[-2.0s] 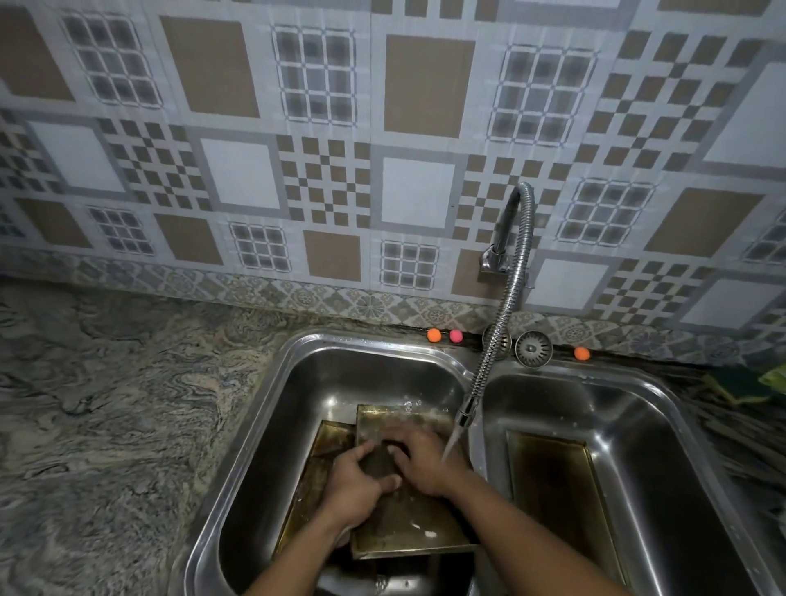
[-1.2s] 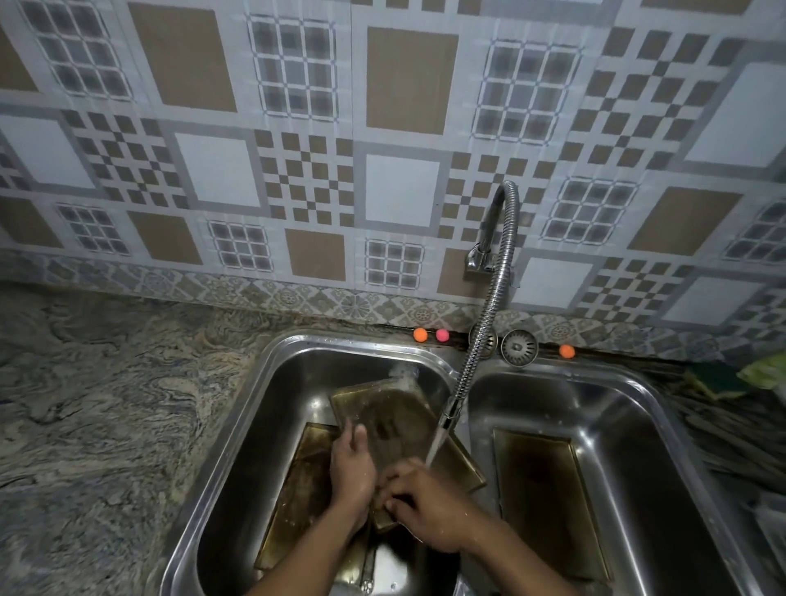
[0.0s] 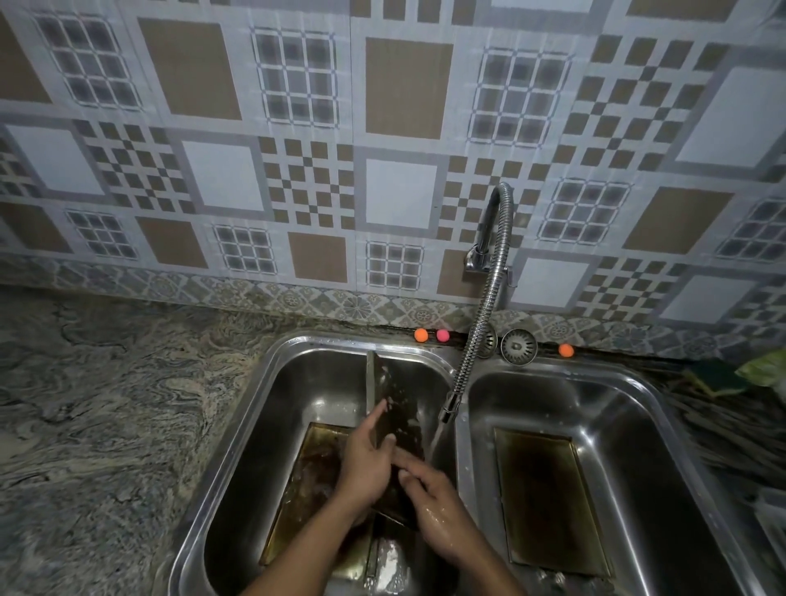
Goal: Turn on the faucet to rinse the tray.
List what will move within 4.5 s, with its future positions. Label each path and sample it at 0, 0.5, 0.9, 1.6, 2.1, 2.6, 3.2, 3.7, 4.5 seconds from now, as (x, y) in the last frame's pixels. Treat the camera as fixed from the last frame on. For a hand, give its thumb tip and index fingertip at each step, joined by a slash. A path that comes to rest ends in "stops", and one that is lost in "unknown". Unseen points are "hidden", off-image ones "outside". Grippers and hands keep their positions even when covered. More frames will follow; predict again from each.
stained rectangular metal tray: (393, 436) (408, 463) (418, 487) (370, 508) (356, 518) (401, 497) (397, 477) (374, 453) (384, 423)
left hand: (391, 434)/(387, 395) (386, 467)/(370, 437) (420, 468)/(406, 467) (389, 524)/(350, 472) (369, 526)/(334, 461) (387, 510)/(378, 463) (361, 449)/(360, 429) (359, 454)/(332, 435) (388, 409)/(373, 395)
right hand: (398, 474)/(381, 451) (452, 456)/(452, 435) (440, 461)/(441, 419) (411, 538)/(416, 484) (384, 555)/(388, 515) (415, 472)/(434, 440) (402, 466)/(418, 435) (411, 476)/(414, 446) (389, 460)/(393, 417)

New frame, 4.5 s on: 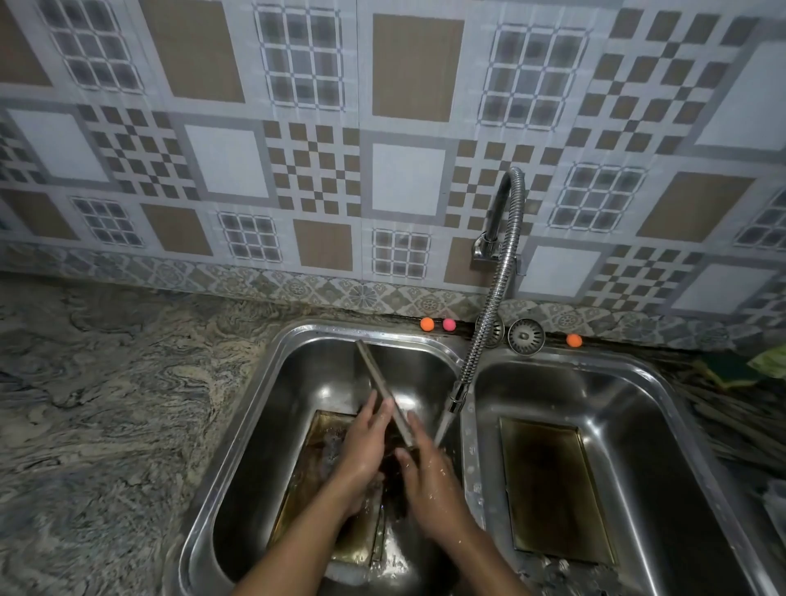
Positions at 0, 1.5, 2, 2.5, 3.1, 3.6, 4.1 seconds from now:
stained rectangular metal tray: (391, 412) (387, 418) (444, 434) (591, 456) (570, 479) (557, 485) (554, 486)
left hand: (394, 398)/(379, 383) (396, 462)/(381, 419) (442, 467)/(427, 423) (626, 432)/(603, 392) (550, 509)/(547, 490) (540, 509)/(541, 512) (507, 445)/(511, 437)
right hand: (395, 448)/(400, 406) (415, 438)/(420, 407) (487, 452)/(509, 417) (600, 490)/(584, 504) (627, 503)/(614, 496) (609, 520)/(593, 502) (544, 460)/(537, 456)

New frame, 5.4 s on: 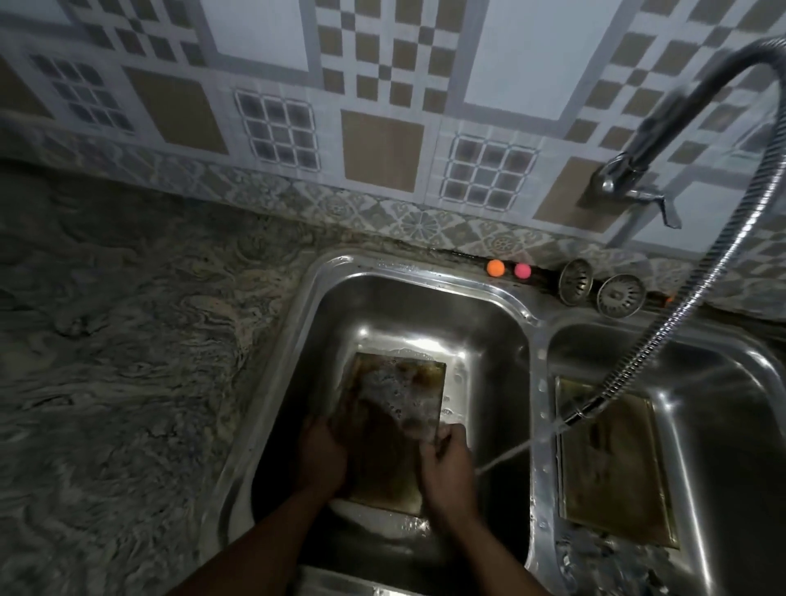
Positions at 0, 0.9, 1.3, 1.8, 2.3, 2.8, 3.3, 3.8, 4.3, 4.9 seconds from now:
brown-stained golden metal tray: (387, 433) (495, 433) (458, 443) (441, 451) (435, 440) (447, 398) (455, 386) (429, 416) (461, 395) (456, 459)
left hand: (336, 433)/(338, 421) (519, 467)/(497, 428) (535, 471)/(540, 426) (520, 440)/(517, 392) (472, 416)/(447, 377) (500, 476)/(490, 411) (507, 467)/(512, 451) (504, 406)/(504, 371) (466, 416)/(464, 361) (436, 477)/(448, 481)
right hand: (423, 436)/(432, 438) (556, 477)/(572, 430) (544, 468)/(541, 434) (531, 470)/(522, 437) (517, 461)/(511, 430) (523, 424)/(525, 392) (529, 409)/(526, 380) (506, 425)/(497, 396) (482, 427)/(475, 390) (518, 458)/(502, 422)

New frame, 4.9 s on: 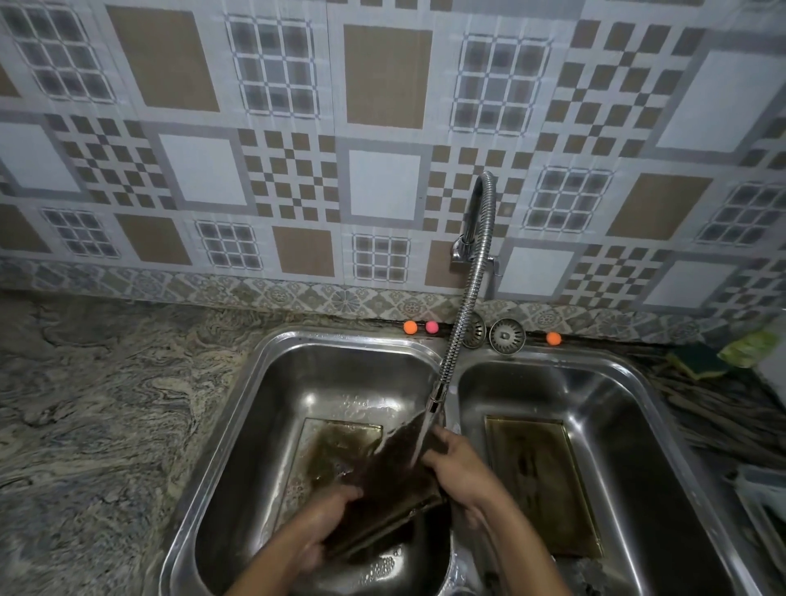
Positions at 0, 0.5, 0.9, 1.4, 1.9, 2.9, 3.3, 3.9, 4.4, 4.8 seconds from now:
brown-stained golden metal tray: (387, 489) (401, 479) (385, 473) (381, 499) (379, 459) (369, 435) (382, 436) (413, 476) (388, 479) (386, 479)
left hand: (359, 494)/(372, 499) (415, 478)/(382, 449) (376, 474)/(355, 436) (364, 504)/(360, 459) (364, 468)/(355, 421) (361, 450)/(330, 419) (378, 429)/(372, 407) (436, 410)/(422, 375) (420, 404)/(395, 373) (394, 443)/(361, 417)
right hand: (422, 463)/(409, 437) (416, 467)/(413, 423) (409, 466)/(429, 432) (381, 440)/(408, 436) (363, 447)/(356, 422) (418, 426)/(413, 412) (381, 481)/(385, 422) (407, 525)/(423, 470) (401, 530)/(398, 493) (421, 455)/(433, 428)

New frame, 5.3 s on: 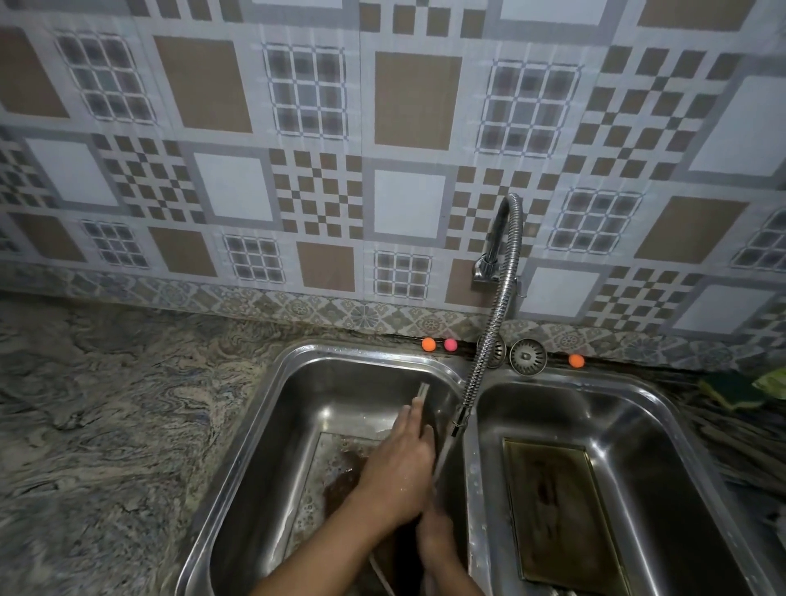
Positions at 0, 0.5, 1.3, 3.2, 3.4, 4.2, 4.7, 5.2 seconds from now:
brown-stained golden metal tray: (403, 492) (413, 468) (449, 480) (559, 514) stops
dark-stained silver metal tray: (338, 494) (338, 494) (338, 494) (338, 494) (338, 494) (338, 494) (347, 506) (345, 452)
left hand: (429, 470)/(427, 414) (423, 451)/(435, 460) (427, 498)/(408, 433) unknown
right hand: (425, 483)/(407, 481) (427, 463)/(409, 457) (497, 495)/(511, 452) (620, 550)/(612, 507) (610, 555)/(613, 505) (395, 456)/(391, 483) (367, 532)/(380, 526) (393, 481)/(383, 459)

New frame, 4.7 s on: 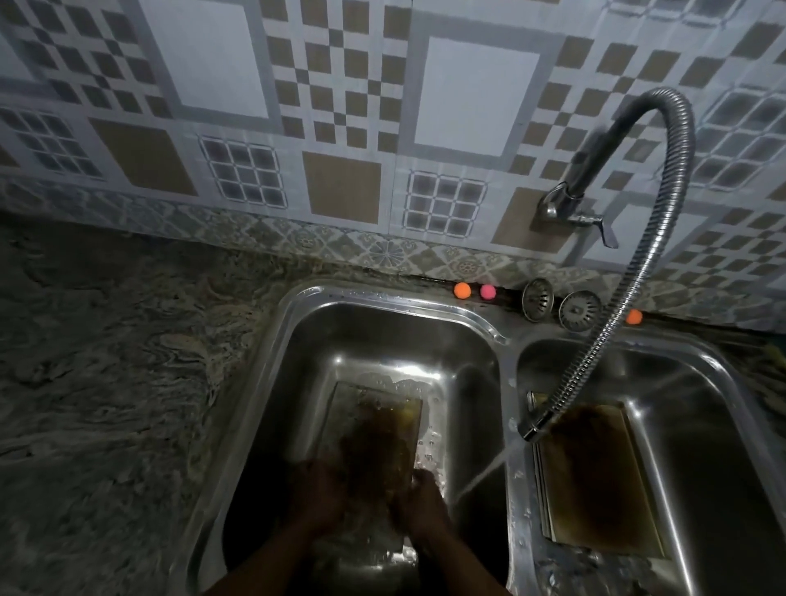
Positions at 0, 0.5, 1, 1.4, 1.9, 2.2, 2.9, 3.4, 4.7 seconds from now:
dark-stained silver metal tray: (366, 461) (367, 416) (372, 432) (439, 445) (430, 484) (422, 441) (429, 484) (422, 464) (467, 471)
left hand: (336, 482)/(336, 479) (361, 453)/(354, 439) (368, 442)/(358, 421) (399, 479)/(382, 425) (435, 483)/(432, 487) (446, 455)/(446, 450) (426, 477)/(429, 420) (430, 478)/(451, 456) (434, 542)/(468, 516)
right hand: (389, 490)/(400, 480) (427, 457)/(418, 435) (438, 512)/(434, 493) (457, 486)/(471, 466) (461, 473)/(456, 444) (432, 471)/(416, 442) (444, 434)/(441, 415) (465, 403)/(443, 414) (506, 429)/(519, 405)

